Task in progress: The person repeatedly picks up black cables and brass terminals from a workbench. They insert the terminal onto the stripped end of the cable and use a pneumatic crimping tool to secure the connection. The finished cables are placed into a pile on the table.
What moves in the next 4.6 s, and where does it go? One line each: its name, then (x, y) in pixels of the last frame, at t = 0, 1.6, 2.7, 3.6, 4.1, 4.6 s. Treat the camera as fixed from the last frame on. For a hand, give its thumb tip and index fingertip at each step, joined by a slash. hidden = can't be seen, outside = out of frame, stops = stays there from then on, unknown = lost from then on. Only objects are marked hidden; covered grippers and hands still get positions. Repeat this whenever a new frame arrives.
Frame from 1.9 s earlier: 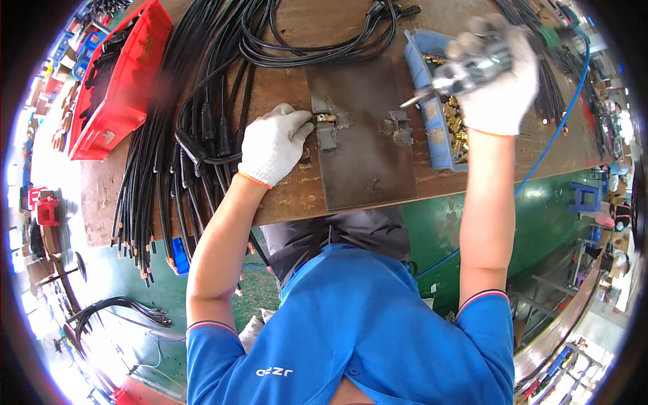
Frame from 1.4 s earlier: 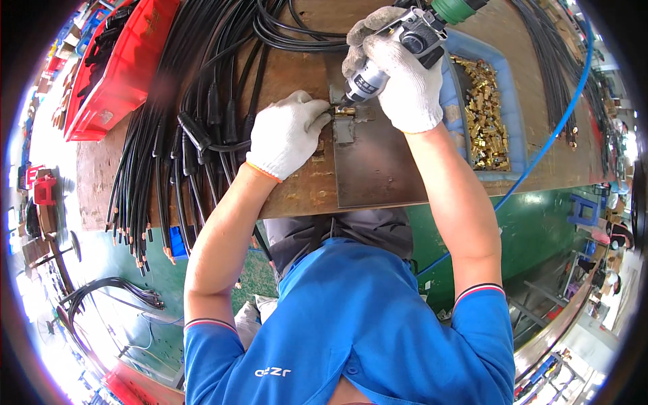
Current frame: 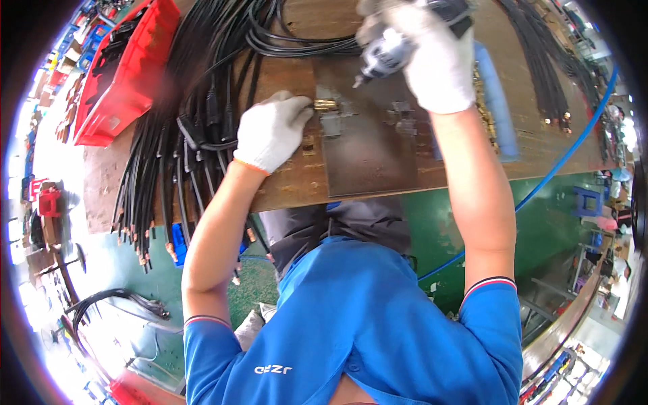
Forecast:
pneumatic tool with blue hose: (410, 38) (481, 102) stops
black cable with brass terminal: (200, 144) (214, 149) (315, 163) (353, 167) (349, 150) (305, 84)
left hand: (307, 111)/(306, 101) (309, 143)/(313, 106) (305, 176)/(296, 137) (338, 186)/(336, 148) (318, 164)/(327, 136) (268, 34)/(319, 40)
right hand: (387, 5)/outside (358, 113)/(347, 107) (378, 154)/(377, 137) (375, 175)/(374, 160) (357, 157)/(352, 142) (344, 76)/(323, 83)

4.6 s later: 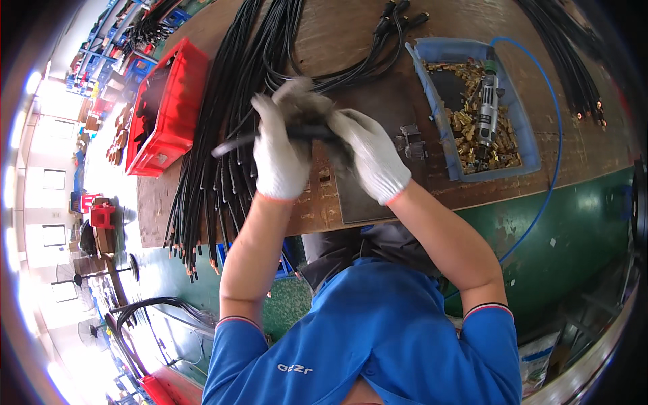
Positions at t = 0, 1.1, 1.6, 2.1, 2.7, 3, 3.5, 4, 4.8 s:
black cable with brass terminal: (294, 132) (273, 75) (310, 162) (282, 175) (314, 124) stops
black cable with brass terminal: hidden hidden hidden hidden (262, 229) (262, 229) (271, 232) (313, 208) (241, 196)
left hand: (255, 93)/(307, 84) (334, 79)/(342, 74) (272, 127)/(318, 129) (294, 136)/(335, 138) (203, 193)/(228, 177) (242, 204)/(239, 200) (265, 214)/(259, 198) (297, 211)/(302, 194) (314, 198)/(321, 182)
right hand: (335, 113)/(322, 121) (327, 68)/(316, 76) (317, 186)/(323, 146) (318, 200)/(317, 170) (321, 160)/(319, 159) (293, 256)/(297, 252) (283, 247)/(295, 251) (351, 217)/(353, 202) (434, 114)/(434, 113)

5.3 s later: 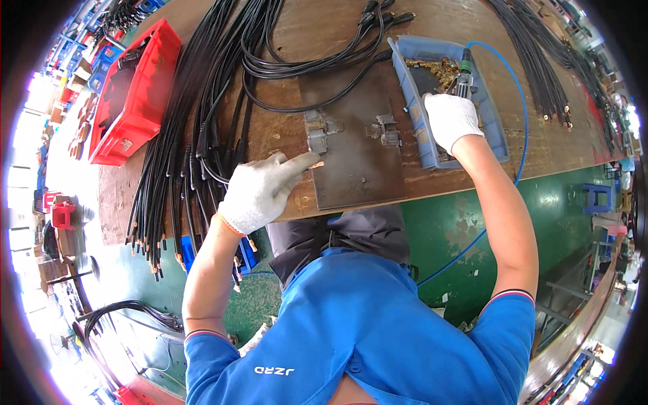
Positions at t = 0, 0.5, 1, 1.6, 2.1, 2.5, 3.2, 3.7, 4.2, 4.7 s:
black cable with brass terminal: (215, 175) (212, 177) (212, 173) (214, 171) (214, 174) (216, 175) (218, 171) (224, 166) (227, 165) (232, 164)
brass terminal: hidden (432, 99) (338, 147) (333, 148) (336, 153) (325, 161) (321, 136) (319, 127) (319, 125) (329, 125)
left hand: (294, 178)/(313, 156) (288, 178)/(311, 149) (278, 182)/(311, 144) (287, 177)/(316, 141) (292, 179)/(318, 147) (308, 174)/(308, 160) (306, 149)/(308, 137) (306, 136)/(308, 127) (307, 134)/(310, 124) (309, 134)/(313, 123)
right hand: (432, 107)/(435, 108) (438, 106)/(430, 90) (357, 145)/(346, 133) (352, 148)/(341, 137) (349, 156)/(343, 145) (336, 164)/(328, 152) (333, 140)/(328, 130) (326, 125)/(322, 117) (326, 119)/(326, 112) (463, 98)/(482, 84)

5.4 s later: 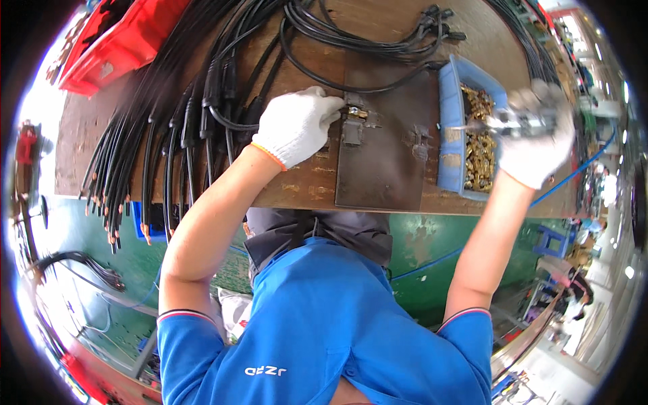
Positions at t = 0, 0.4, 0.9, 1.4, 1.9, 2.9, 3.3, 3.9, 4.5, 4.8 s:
pneumatic tool with blue hose: (521, 124) (442, 66) (427, 61) (416, 64) (404, 59) (490, 129) (492, 139) stops
black cable with brass terminal: (231, 125) (225, 127) (224, 126) (224, 128) (223, 123) (224, 136) (234, 132) (324, 128) (341, 118) (349, 154)
brass terminal: (356, 112) (354, 112) (354, 113) (352, 115) (351, 112) (365, 147) (374, 137) (435, 122) (453, 135) (419, 162)
left hand: (335, 113)/(338, 104) (330, 115)/(336, 102) (330, 115)/(337, 104) (327, 115)/(334, 106) (326, 112)/(332, 101) (342, 153)/(345, 138) (355, 150)/(356, 131) (265, 91)/(281, 58) (298, 128)/(315, 97) (315, 169)/(339, 125)
right hand: (562, 107)/(551, 96) (416, 60)/(422, 37) (386, 71)/(393, 43) (361, 79)/(377, 56) (356, 71)/(359, 54) (491, 110)/(507, 107) (385, 142)/(374, 127) (452, 115)/(432, 109) (472, 133)/(453, 121) (424, 171)/(422, 148)

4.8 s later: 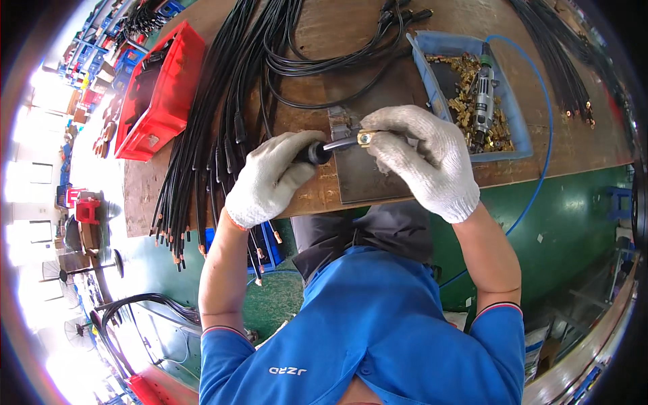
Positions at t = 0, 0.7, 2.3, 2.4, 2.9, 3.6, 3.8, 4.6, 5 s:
black cable with brass terminal: (317, 153) (323, 163) (267, 65) (279, 66) (288, 74) (321, 141) (299, 143) (310, 93) (310, 93)
brass terminal: (367, 138) (344, 157) hidden hidden hidden (359, 155) (341, 166) hidden hidden
left hand: (308, 174)/(315, 135) (334, 181)/(330, 146) (310, 30)/(331, 59) (329, 42)/(341, 69) (337, 71)/(348, 74) (280, 101)/(327, 104) (296, 109)/(343, 114) (217, 192)/(233, 181) (225, 201)/(230, 191)
right hand: (373, 144)/(368, 126) (355, 164)/(354, 151) (341, 38)/(328, 47) (342, 41)/(320, 54) (332, 61)/(319, 70) (329, 160)/(336, 115) (330, 176)/(331, 140) (301, 207)/(299, 201) (263, 230)/(278, 243)

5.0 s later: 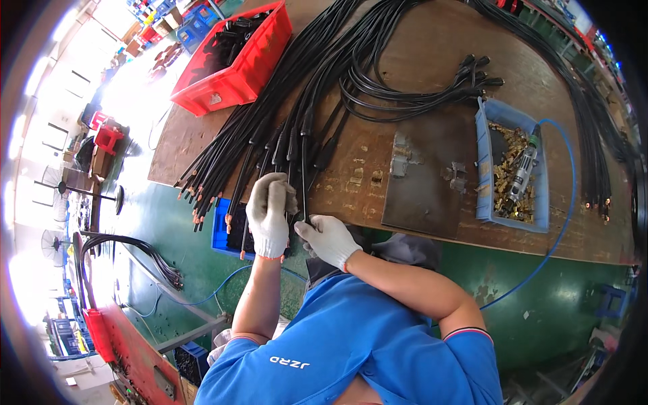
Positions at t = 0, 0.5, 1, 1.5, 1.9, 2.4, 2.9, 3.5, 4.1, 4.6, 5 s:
black cable with brass terminal: (305, 192) (363, 137) (331, 132) (322, 130) (329, 131) (325, 134) (323, 133) (324, 132) (320, 136) (318, 136) (313, 134)
brass terminal: hidden hidden hidden hidden hidden hidden (452, 156) (423, 157) (413, 164) (404, 160) (400, 149)
left hand: (276, 183)/(283, 176) (387, 193)/(410, 182) (360, 180)/(383, 173) (358, 166)/(369, 161) (380, 174)/(401, 163) (376, 175)/(403, 165) (376, 164)/(403, 151) (385, 161)/(407, 144) (379, 171)/(401, 156) (390, 163)/(395, 153) (386, 153)/(390, 145)
right hand: (296, 223)/(303, 240) (406, 208)/(414, 212) (388, 196)/(403, 195) (469, 158)/(466, 158) (497, 170)/(493, 160) (499, 168)/(498, 159) (463, 158)/(457, 143) (434, 160)/(428, 148) (419, 166)/(415, 156) (409, 166)/(408, 157) (405, 153)/(407, 145)

